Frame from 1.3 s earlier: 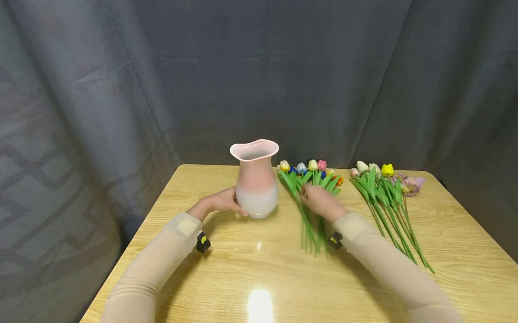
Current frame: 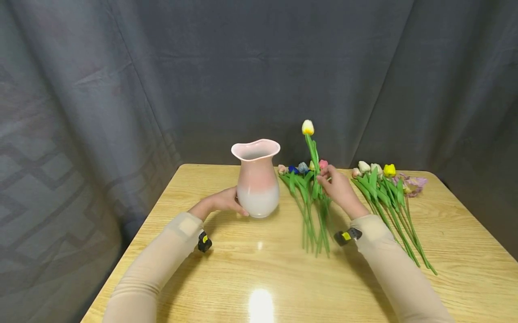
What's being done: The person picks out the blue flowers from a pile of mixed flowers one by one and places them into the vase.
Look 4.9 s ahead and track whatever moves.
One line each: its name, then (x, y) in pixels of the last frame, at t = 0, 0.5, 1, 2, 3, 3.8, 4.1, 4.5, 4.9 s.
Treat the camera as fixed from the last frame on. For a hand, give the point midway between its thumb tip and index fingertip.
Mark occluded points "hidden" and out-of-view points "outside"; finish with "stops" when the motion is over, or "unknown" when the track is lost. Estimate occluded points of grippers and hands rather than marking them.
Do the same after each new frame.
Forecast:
white and yellow tulip: (308, 128) (361, 120) (367, 147) (380, 162) stops
pale pink tulip: (282, 170) (282, 170) (282, 170) (282, 170) (282, 170) (280, 170) (283, 154) (325, 122) (365, 118)
right hand: (324, 177) (380, 162) (396, 183) (399, 208) (313, 201) (299, 202) (301, 194) (332, 172) (374, 169)

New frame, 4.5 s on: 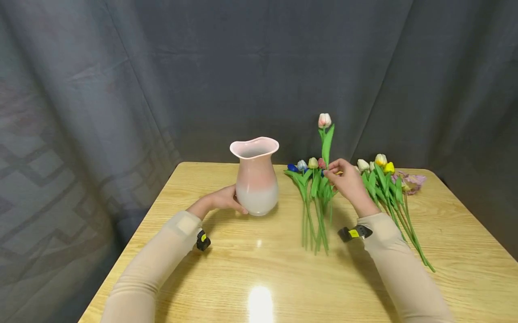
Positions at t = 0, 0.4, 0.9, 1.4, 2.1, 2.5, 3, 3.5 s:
pale pink tulip: (325, 120) (364, 116) (356, 154) (346, 165) stops
right hand: (331, 171) (373, 167) (373, 193) (367, 203) (356, 199) (333, 199) (331, 199) (335, 197)

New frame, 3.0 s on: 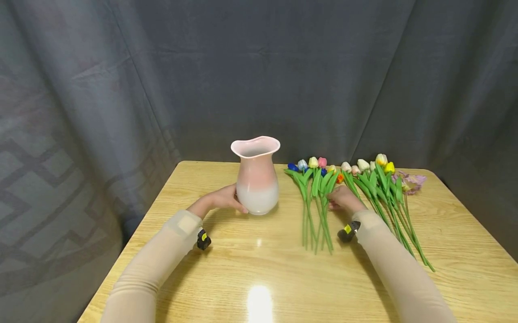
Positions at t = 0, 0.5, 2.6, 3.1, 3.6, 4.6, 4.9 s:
cream yellow tulip: (313, 162) (313, 162) hidden (399, 166) stops

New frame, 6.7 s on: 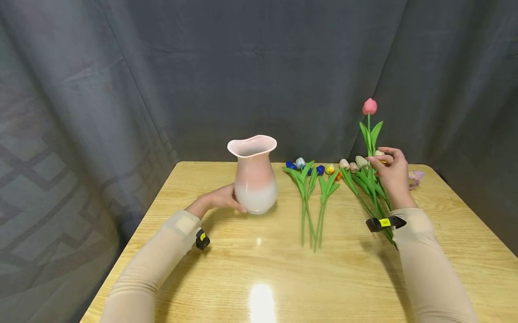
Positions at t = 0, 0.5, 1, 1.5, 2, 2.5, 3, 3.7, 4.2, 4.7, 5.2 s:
deep pink tulip: (370, 107) (351, 141) (351, 161) stops
white and yellow tulip: (329, 169) (329, 169) (329, 169) (329, 169) (329, 169) (329, 169) (330, 170) (335, 141) (363, 116) (373, 129) (366, 155)
right hand: (380, 152) (373, 175) (373, 196) (374, 188) (345, 184) (333, 196) (333, 194) (343, 169) (374, 153) (393, 162) (385, 179)

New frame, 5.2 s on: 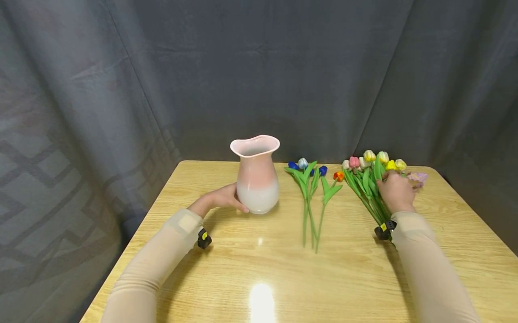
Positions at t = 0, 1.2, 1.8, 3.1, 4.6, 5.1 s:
orange-red tulip: (338, 177) (338, 177) (339, 176) (354, 124) (380, 155) (378, 156)
right hand: (388, 180) (341, 181) (332, 198) (363, 159) (393, 183) (395, 181)

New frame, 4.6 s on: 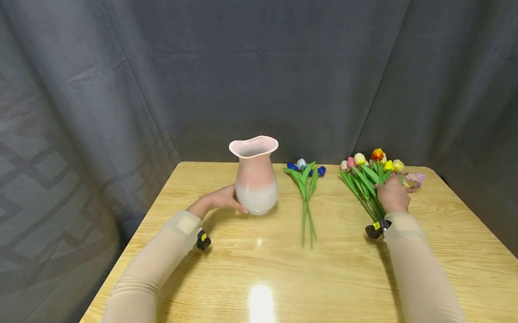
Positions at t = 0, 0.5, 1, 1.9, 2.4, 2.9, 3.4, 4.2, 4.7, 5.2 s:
pale blue tulip: (301, 164) (301, 164) (301, 164) (301, 164) (301, 166) (311, 149) (355, 119) (366, 151) stops
right hand: (391, 183) (393, 181) (380, 175) (310, 194) (315, 195) (321, 182) (364, 161) (392, 188) (383, 179) (330, 178)

